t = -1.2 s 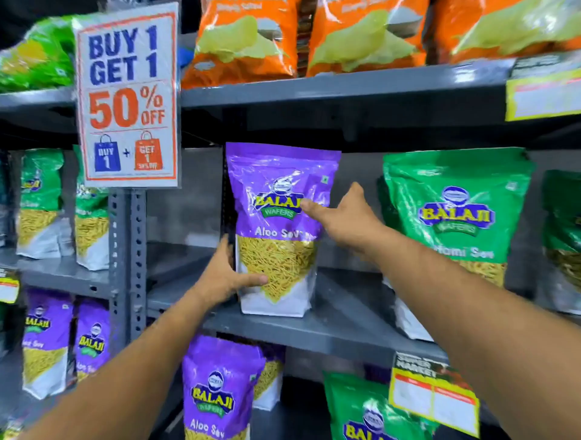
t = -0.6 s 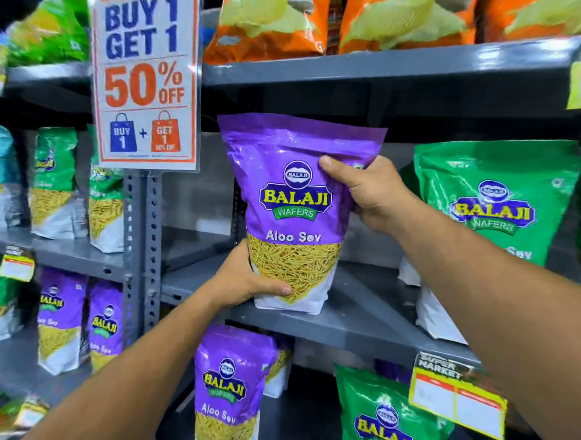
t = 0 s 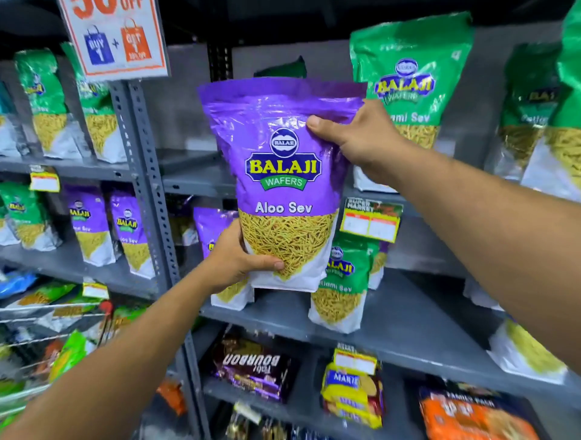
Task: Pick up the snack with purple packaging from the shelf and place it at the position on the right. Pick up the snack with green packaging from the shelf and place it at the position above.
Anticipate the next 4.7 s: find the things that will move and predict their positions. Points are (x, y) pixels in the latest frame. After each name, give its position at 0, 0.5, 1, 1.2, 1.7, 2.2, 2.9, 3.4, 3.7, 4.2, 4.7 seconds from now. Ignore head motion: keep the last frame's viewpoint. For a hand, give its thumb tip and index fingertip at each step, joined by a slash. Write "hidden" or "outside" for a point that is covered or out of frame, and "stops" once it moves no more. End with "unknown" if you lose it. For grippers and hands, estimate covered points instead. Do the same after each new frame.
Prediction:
purple Balaji Aloo Sev bag: (285, 186) (354, 282) (428, 297) (426, 295) (431, 292) stops
green Balaji Ratlami Sev bag: (342, 281) (342, 281) (342, 281) (342, 281) (342, 281) (335, 276) (335, 288) (303, 282) (287, 189) (269, 102) (265, 114)
left hand: (282, 269)/(271, 229) (351, 355)/(329, 313) (418, 352)/(397, 319) (420, 345)/(400, 314) (394, 361)/(371, 323) (317, 329)/(287, 287) (319, 328)/(316, 306) (284, 348)/(280, 327) (261, 257)/(265, 236) (250, 158)/(252, 142) (242, 163)/(245, 142)
right hand: (301, 118)/(313, 131) (380, 237)/(382, 240) (453, 260)/(454, 259) (452, 258)/(454, 252) (460, 271)/(497, 254) (343, 280)/(363, 260) (343, 263)/(348, 256) (315, 245)/(321, 242) (295, 136)/(311, 132) (272, 53)/(285, 52) (258, 121)/(280, 109)

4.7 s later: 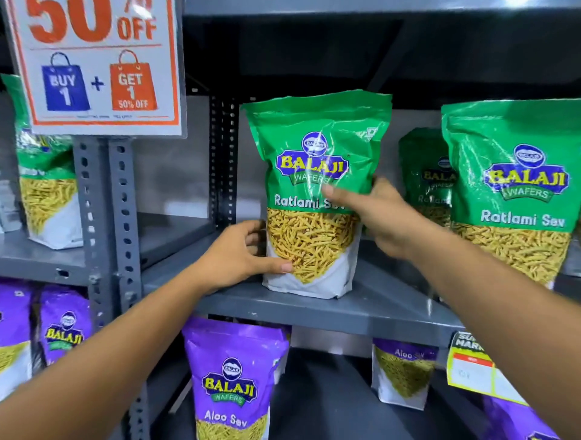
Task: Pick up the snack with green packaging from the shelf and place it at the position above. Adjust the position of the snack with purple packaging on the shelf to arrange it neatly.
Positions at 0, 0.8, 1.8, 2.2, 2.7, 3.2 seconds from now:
purple Balaji Aloo Sev bag: (519, 425) (519, 425) (519, 425) (519, 425) outside (450, 435)
green Balaji Ratlami Sev bag: (313, 195) (285, 193) (299, 239) stops
left hand: (287, 270)/(285, 234) (251, 278)/(258, 248) outside outside outside outside
right hand: (319, 211)/(337, 192) (295, 292)/(298, 267) outside outside outside outside

